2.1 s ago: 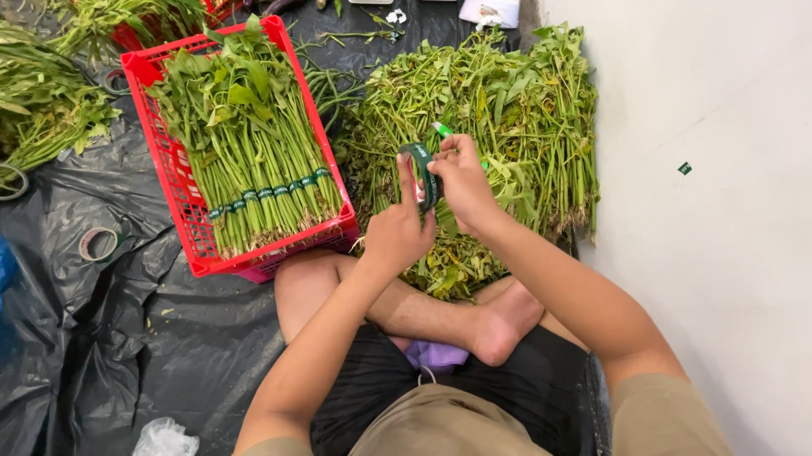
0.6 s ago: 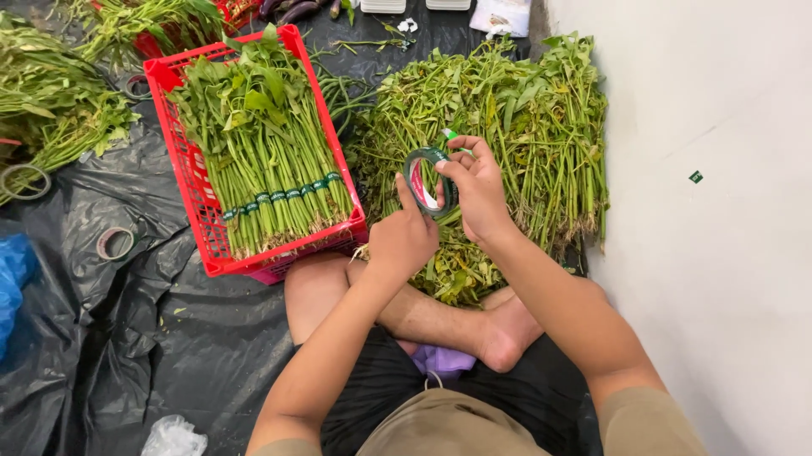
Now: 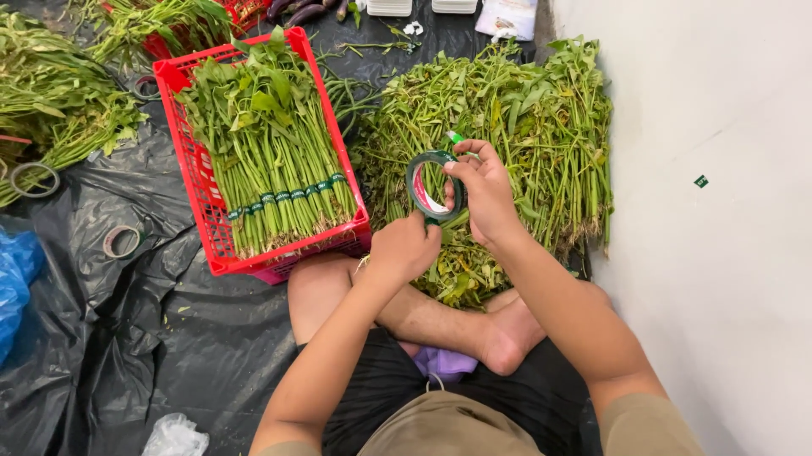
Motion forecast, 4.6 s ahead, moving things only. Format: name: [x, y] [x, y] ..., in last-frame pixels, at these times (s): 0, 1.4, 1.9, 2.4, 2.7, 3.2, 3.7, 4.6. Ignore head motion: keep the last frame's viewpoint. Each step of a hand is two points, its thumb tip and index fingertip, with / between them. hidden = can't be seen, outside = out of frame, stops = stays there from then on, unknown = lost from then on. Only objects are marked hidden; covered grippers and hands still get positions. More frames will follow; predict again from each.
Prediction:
roll of dark green printed tape: [436, 186] [468, 207] [447, 217] [431, 241] [430, 235] [437, 231] [445, 229] [429, 234]
bright green utility knife: [466, 147] [466, 147] [466, 147] [482, 164] [472, 170] [483, 179] [516, 194] [535, 187]
bunch of water spinach with green band: hidden [437, 150] [445, 123] [446, 157] [446, 162] [441, 157] [446, 157] [447, 151]
left hand: [428, 228]/[418, 231] [400, 194]/[419, 193] [425, 191]/[419, 187] [426, 215]/[414, 206] [439, 240]/[414, 204] [436, 235]/[418, 205] [431, 237]/[421, 205] [430, 239]/[415, 205]
right hand: [450, 162]/[458, 150] [494, 214]/[500, 193] [467, 247]/[464, 221] [481, 175]/[489, 156] [473, 177]/[489, 164] [498, 191]/[505, 189] [541, 204]/[544, 195] [567, 194]/[570, 179]

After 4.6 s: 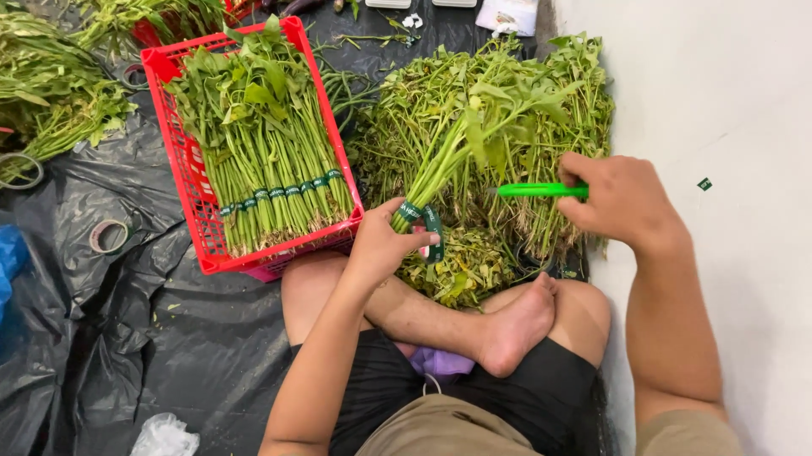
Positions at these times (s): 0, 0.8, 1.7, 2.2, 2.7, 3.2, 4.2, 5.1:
roll of dark green printed tape: [430, 236] [494, 176] [473, 216] stops
bright green utility knife: [540, 190] [493, 195] [496, 201] stops
bunch of water spinach with green band: [452, 152] [397, 142] [475, 164] [455, 167] [290, 97] [253, 128] [247, 150] [248, 152]
left hand: [433, 242]/[418, 206] [398, 212]/[408, 209] [461, 263]/[456, 235] [449, 264]/[441, 238] [286, 158]/[282, 148] [280, 190]/[273, 182] [280, 213]/[265, 207] [277, 215]/[264, 193]
right hand: [573, 199]/[576, 184] [486, 201]/[476, 199] [444, 255]/[431, 228] [434, 184]/[437, 174] [262, 95]/[275, 65] [258, 155]/[260, 121] [264, 174]/[257, 180] [293, 164]/[286, 154]

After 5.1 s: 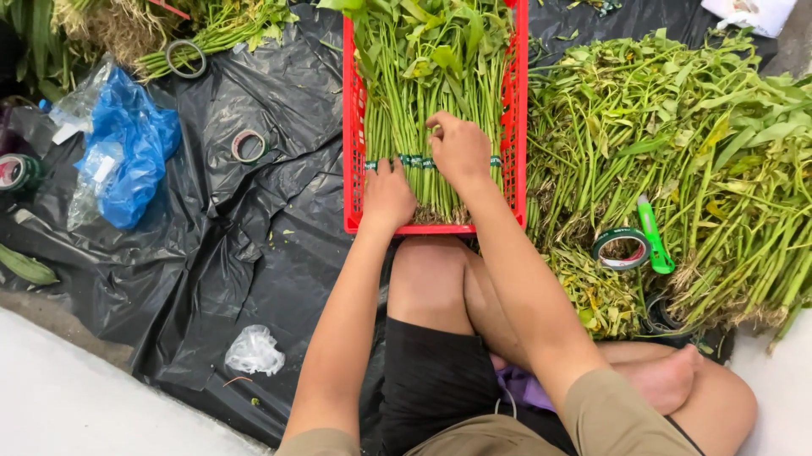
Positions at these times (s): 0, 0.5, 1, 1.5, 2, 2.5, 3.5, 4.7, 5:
left hand: [401, 189]/[392, 162] [386, 161]/[382, 166] [407, 96]/[404, 74] [406, 79]/[394, 36] [406, 72]/[406, 27] [486, 45]/outside [379, 184]/[372, 181] [418, 165]/[375, 140] [443, 172]/[394, 148]
right hand: [436, 140]/[431, 127] [401, 194]/[393, 159] [391, 220]/[390, 198] [398, 215]/[395, 198] [396, 218]/[391, 199] [398, 215]/[392, 189] [421, 179]/[415, 181] [599, 265]/[585, 269] [599, 263]/[588, 263]

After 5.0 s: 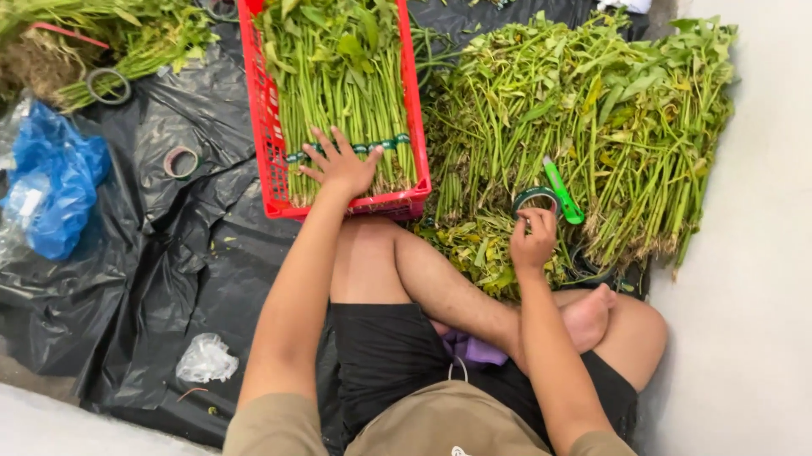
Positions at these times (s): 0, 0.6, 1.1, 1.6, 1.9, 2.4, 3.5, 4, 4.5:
small heap of yellow-green leaf scraps: [491, 252] [502, 246] [514, 254] [516, 252] [516, 251] [520, 256] [518, 255] [531, 258] [531, 258]
left hand: [377, 143]/[332, 128] [496, 233]/[477, 230] [489, 230]/[456, 213] [493, 231]/[470, 219] [495, 231]/[474, 217] [514, 241]/[497, 221] [511, 258]/[505, 230] [517, 239]/[507, 221] [514, 236]/[505, 220]
right hand: [526, 214]/[516, 215] [485, 249]/[492, 246] [553, 232]/[591, 250] [547, 234]/[567, 247] [546, 233]/[564, 243] [537, 226]/[561, 235] [517, 246]/[536, 239] [594, 210]/[599, 206] [672, 204]/[715, 203]

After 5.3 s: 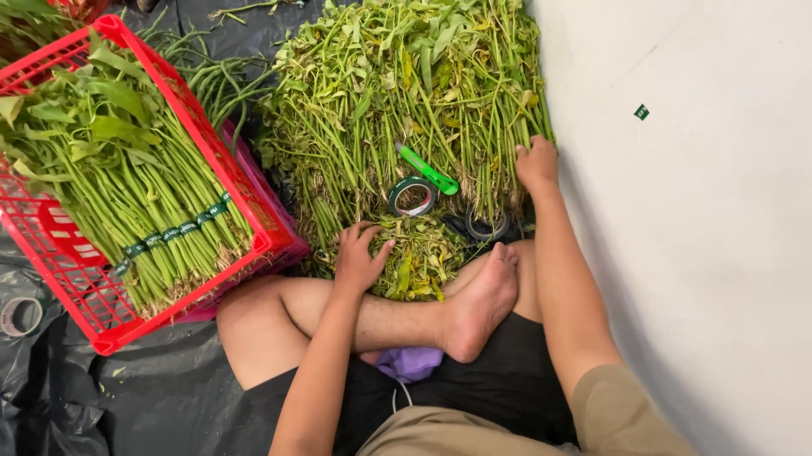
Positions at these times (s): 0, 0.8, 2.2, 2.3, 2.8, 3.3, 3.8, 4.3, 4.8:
handful of loose water spinach stalks: [520, 108] [518, 102] [484, 94] [481, 92] [438, 90] [392, 157] [432, 137] [431, 137] [442, 139]
left hand: [392, 241]/[381, 232] [392, 237]/[383, 230] [396, 237]/[390, 233] [395, 237]/[390, 232] [386, 227]/[389, 221] [376, 228]/[377, 220] [323, 204]/[335, 199] unknown
right hand: [517, 148]/[531, 145] [523, 140]/[538, 135] [470, 123]/[478, 109] [463, 122]/[473, 104] [407, 151]/[435, 167] [379, 233]/[400, 213] [453, 213]/[447, 209] stops

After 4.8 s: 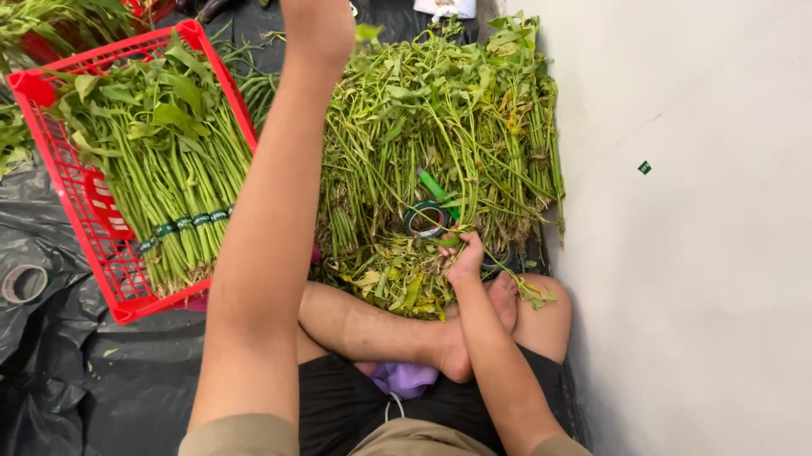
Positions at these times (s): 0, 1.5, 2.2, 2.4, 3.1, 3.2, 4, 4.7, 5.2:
handful of loose water spinach stalks: [467, 165] [454, 167] [468, 169] [468, 169] [427, 170] [427, 168] [400, 169] [385, 181] [370, 170]
left hand: outside [419, 240]/[419, 233] [397, 207]/[392, 205] [391, 225]/[389, 225] [442, 220]/[437, 219] [437, 216]/[438, 217] [417, 202]/[421, 193] [418, 197]/[397, 174] [409, 191]/[378, 160]
right hand: [463, 235]/[460, 231] [449, 235]/[452, 238] [460, 230]/[463, 235] [460, 231]/[464, 237] [437, 241]/[431, 226] [442, 235]/[440, 221] [427, 256]/[434, 238] [443, 243]/[467, 215] [431, 247]/[446, 228]

